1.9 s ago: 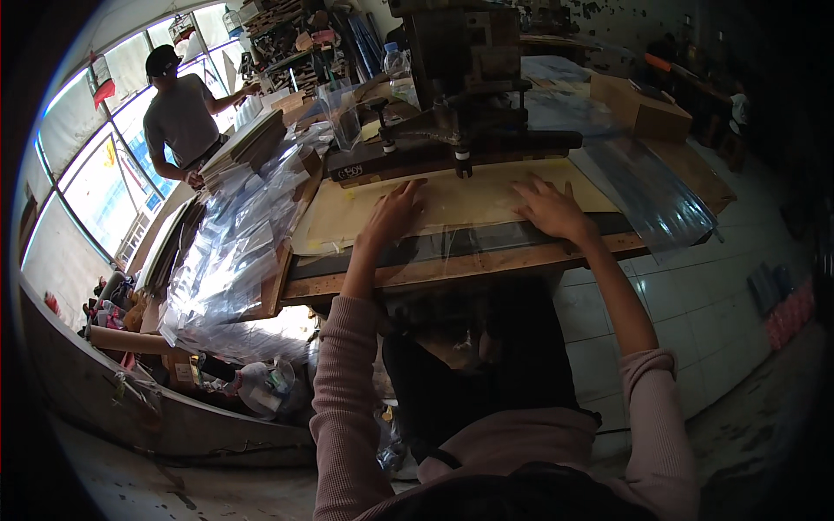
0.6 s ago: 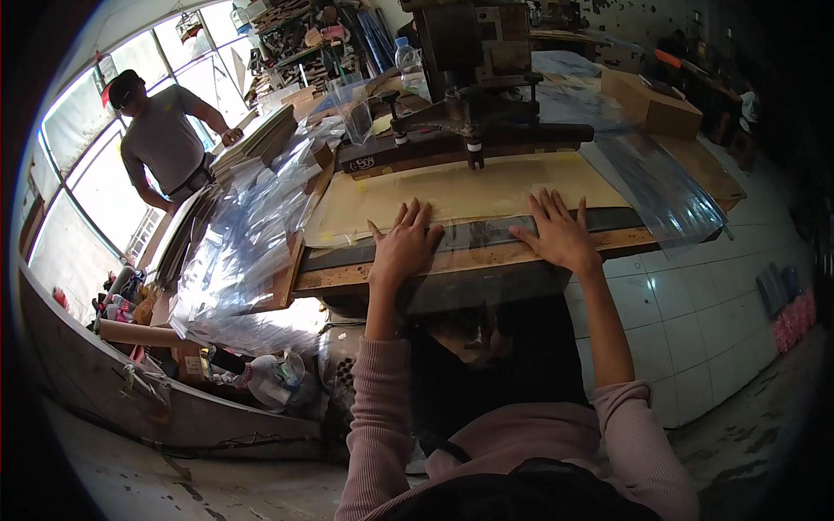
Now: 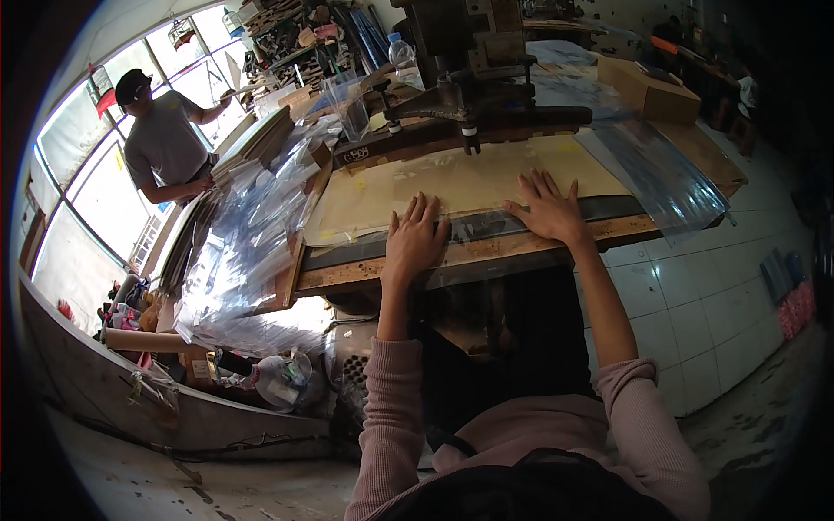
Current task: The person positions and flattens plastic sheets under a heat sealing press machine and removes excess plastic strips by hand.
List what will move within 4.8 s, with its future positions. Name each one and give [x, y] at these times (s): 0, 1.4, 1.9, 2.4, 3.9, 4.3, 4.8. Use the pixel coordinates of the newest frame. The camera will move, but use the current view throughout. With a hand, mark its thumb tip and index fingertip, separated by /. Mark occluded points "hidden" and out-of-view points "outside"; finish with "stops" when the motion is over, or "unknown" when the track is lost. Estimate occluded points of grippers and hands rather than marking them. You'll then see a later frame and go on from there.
clear plastic sheet: [478, 224] [475, 214] [474, 213] [472, 216] [473, 214] [471, 212] [461, 213]
left hand: [445, 221]/[431, 197] [437, 214]/[426, 193] [433, 216]/[425, 196] [432, 217]/[425, 199] [432, 219]/[427, 201] [431, 216]/[425, 198] [410, 211]/[414, 199]
right hand: [503, 205]/[525, 176] [499, 198]/[519, 172] [504, 199]/[517, 177] [504, 200]/[517, 179] [506, 202]/[518, 180] [506, 199]/[516, 177] [490, 255]/[490, 216]

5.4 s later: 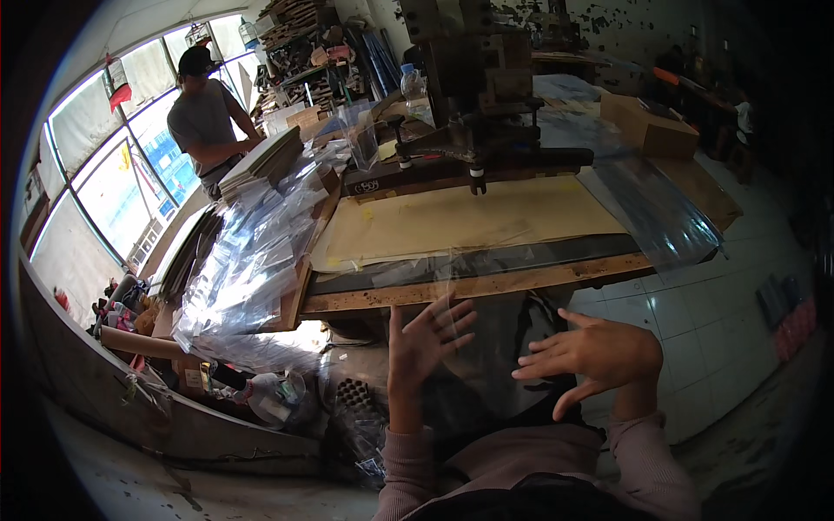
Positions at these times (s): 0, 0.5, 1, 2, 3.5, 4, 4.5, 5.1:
clear plastic sheet: [493, 332] [460, 309] [502, 319] [698, 225] [579, 141] hidden hidden hidden
stack of translucent plastic sheets: [657, 211] [657, 211] [657, 211] [657, 211] [657, 211] [657, 211] [662, 210] [692, 169]
left hand: [395, 304]/[453, 295] [377, 274]/[393, 256] [396, 287]/[424, 266] [449, 271]/[444, 250] [443, 263]/[442, 247] [446, 259]/[443, 243] [445, 257]/[444, 243] [487, 274]/[483, 250]
right hand: [547, 400]/[519, 366] [496, 234]/[497, 224] [580, 242]/[584, 241] [754, 190]/[735, 172] [599, 131]/[603, 142] [620, 221]/[635, 221] [632, 202]/[634, 203] [774, 202]/[773, 190]

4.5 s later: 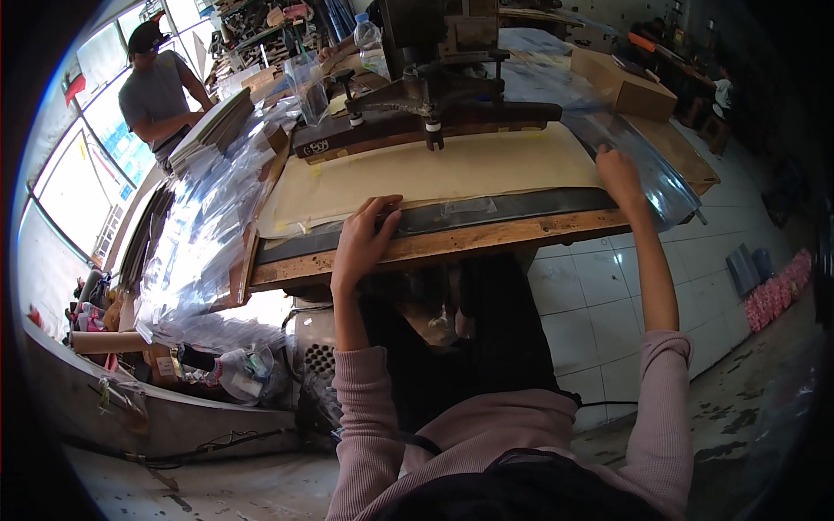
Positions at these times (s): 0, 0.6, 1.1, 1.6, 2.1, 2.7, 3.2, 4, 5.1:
stack of translucent plastic sheets: [639, 169] [675, 130] [471, 225] [464, 262] [468, 273] [478, 281] [641, 195] [644, 177] [641, 175]
left hand: [398, 213]/[397, 198] [444, 230]/[440, 204] [399, 308]/[390, 295] [391, 304]/[390, 295] [397, 316]/[385, 273] [411, 337]/[403, 296] [596, 249]/[575, 199] [460, 271]/[467, 255] [364, 194]/[358, 188]
right hand: [605, 158]/[607, 159] [763, 179]/[763, 166] [610, 247]/[595, 239] [572, 245]/[566, 229] [575, 258]/[582, 217] [580, 281]/[581, 249] [712, 196]/[712, 175] [630, 205]/[638, 189] [644, 217]/[652, 200]

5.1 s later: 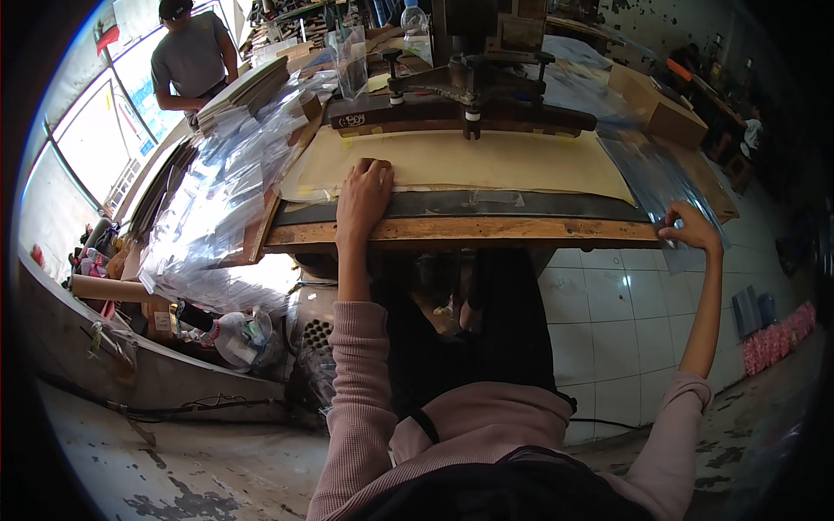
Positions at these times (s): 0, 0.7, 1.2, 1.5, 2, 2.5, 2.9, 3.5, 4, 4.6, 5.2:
clear plastic sheet: [667, 202] [720, 127] [523, 314] [514, 307] [522, 314] [528, 257] [463, 261] [473, 262] [469, 237] [457, 224] [460, 205]
left hand: [390, 172]/[385, 166] [390, 175]/[384, 169] [488, 270]/[486, 240] [474, 296]/[476, 261] [434, 314]/[448, 304] [426, 231]/[427, 251] [359, 235]/[369, 248] [404, 305]/[370, 268] [380, 271]/[385, 255] [368, 249]/[375, 237] [372, 208]/[375, 203]
right hand: [661, 236]/[670, 221] [754, 110]/[759, 109] [517, 250]/[512, 233] [500, 312]/[490, 291] [604, 282]/[609, 272] [694, 166]/[697, 169] [732, 225]/[731, 230] [538, 328]/[560, 302] [515, 314]/[514, 290] [531, 277]/[513, 252] [539, 258]/[524, 234]

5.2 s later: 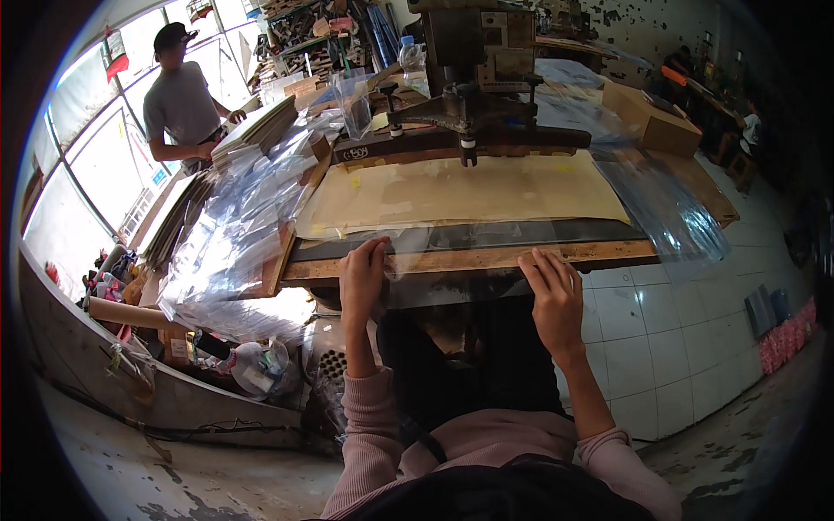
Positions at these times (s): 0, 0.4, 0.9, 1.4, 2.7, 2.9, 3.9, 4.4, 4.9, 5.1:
left hand: [382, 243]/[385, 239] [383, 242]/[387, 238] [382, 238]/[386, 234] [350, 236]/[347, 233] [358, 241]/[356, 235] [354, 242]/[352, 237] [348, 251]/[354, 250] stops
right hand: [540, 282]/[524, 261] [539, 285]/[522, 262] [537, 284]/[522, 262] [524, 294]/[522, 266] [502, 247]/[519, 203] [488, 316]/[498, 269] [587, 241]/[585, 238] stops

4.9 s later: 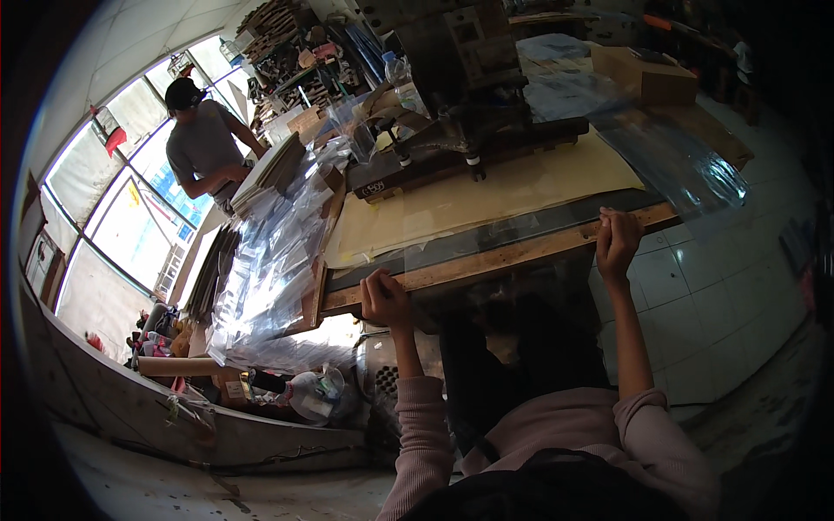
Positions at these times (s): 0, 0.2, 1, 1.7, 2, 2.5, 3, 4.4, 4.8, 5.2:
clear plastic sheet: [490, 242] [490, 242] [482, 235] [485, 235] [489, 238] [497, 231] [494, 255] [502, 259] [491, 236] [491, 235]
left hand: [380, 273]/[384, 273] [379, 273]/[384, 272] [380, 273]/[385, 272] [382, 270]/[386, 270] [402, 269]/[397, 245] [411, 251]/[405, 235] [418, 240]/[406, 222] [486, 295]/[456, 256] [467, 239]/[443, 214] [473, 241]/[455, 213]
right hand: [607, 217]/[604, 216] [608, 218]/[604, 215] [561, 234]/[557, 225] [577, 218]/[572, 211] [575, 234]/[568, 223] [593, 219]/[583, 203] [571, 265]/[555, 219] [540, 279]/[543, 226] [501, 212]/[509, 181] [512, 232]/[520, 200]

